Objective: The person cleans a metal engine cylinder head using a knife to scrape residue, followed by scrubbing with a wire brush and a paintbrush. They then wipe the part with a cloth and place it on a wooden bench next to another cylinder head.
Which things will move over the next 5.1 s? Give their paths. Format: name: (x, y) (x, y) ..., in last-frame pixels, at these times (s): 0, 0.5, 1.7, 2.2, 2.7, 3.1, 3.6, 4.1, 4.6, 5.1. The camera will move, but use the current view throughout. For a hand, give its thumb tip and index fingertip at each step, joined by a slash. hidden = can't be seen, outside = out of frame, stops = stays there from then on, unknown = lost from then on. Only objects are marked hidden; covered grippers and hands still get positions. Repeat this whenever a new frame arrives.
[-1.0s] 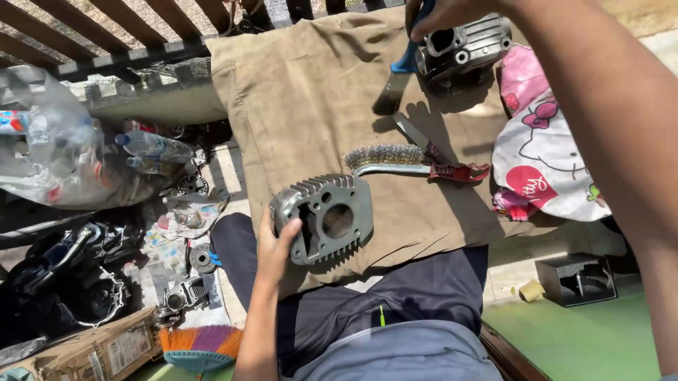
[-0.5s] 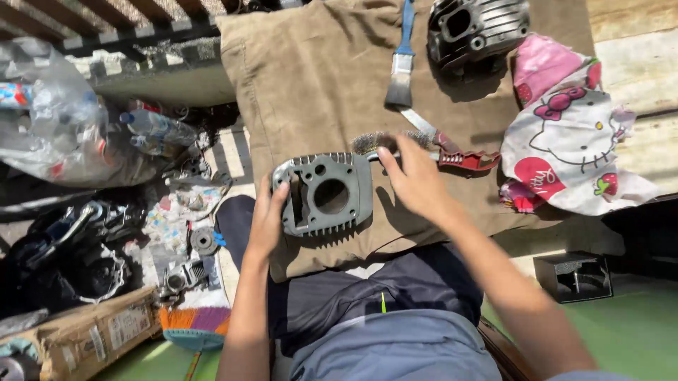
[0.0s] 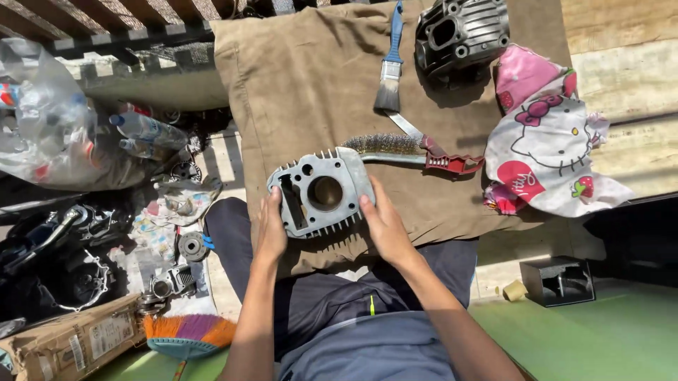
silver finned engine cylinder block: (320, 194) (352, 194) stops
pink and white Hello Kitty cloth: (546, 143) (546, 143) (576, 186) (566, 185) (562, 190) (557, 203) (575, 200) (578, 211) (562, 211) (538, 202)
left hand: (273, 194)/(279, 186) (274, 192)/(259, 169) (552, 235)/(564, 206) (552, 226)/(568, 214) (565, 230)/(575, 215) (557, 238)/(577, 203) (579, 222)/(599, 225) (557, 227)/(575, 234) (542, 225)/(548, 233) (528, 220)/(546, 215)
right hand: (363, 200)/(367, 179) (455, 186)/(479, 157) (624, 227)/(612, 202) (583, 244)/(604, 214) (560, 252)/(625, 216) (634, 236)/(648, 225) (637, 222)/(608, 237) (604, 247)/(592, 250) (589, 246)/(583, 237) (571, 227)/(562, 214)

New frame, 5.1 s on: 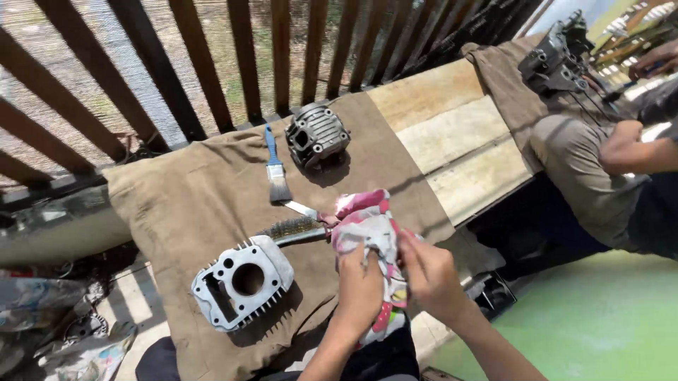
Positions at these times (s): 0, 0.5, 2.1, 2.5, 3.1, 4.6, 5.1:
pink and white Hello Kitty cloth: (369, 235) (369, 236) (408, 229) (407, 204) (407, 174) stops
left hand: (374, 250)/(383, 242) (394, 257)/(397, 252) (451, 297)/(446, 260) (346, 343)/(352, 303) (205, 279)/(197, 275) (209, 319)/(189, 289) (201, 323)/(199, 300)
right hand: (400, 244)/(393, 237) (402, 262)/(394, 245) (459, 237)/(472, 215) unknown

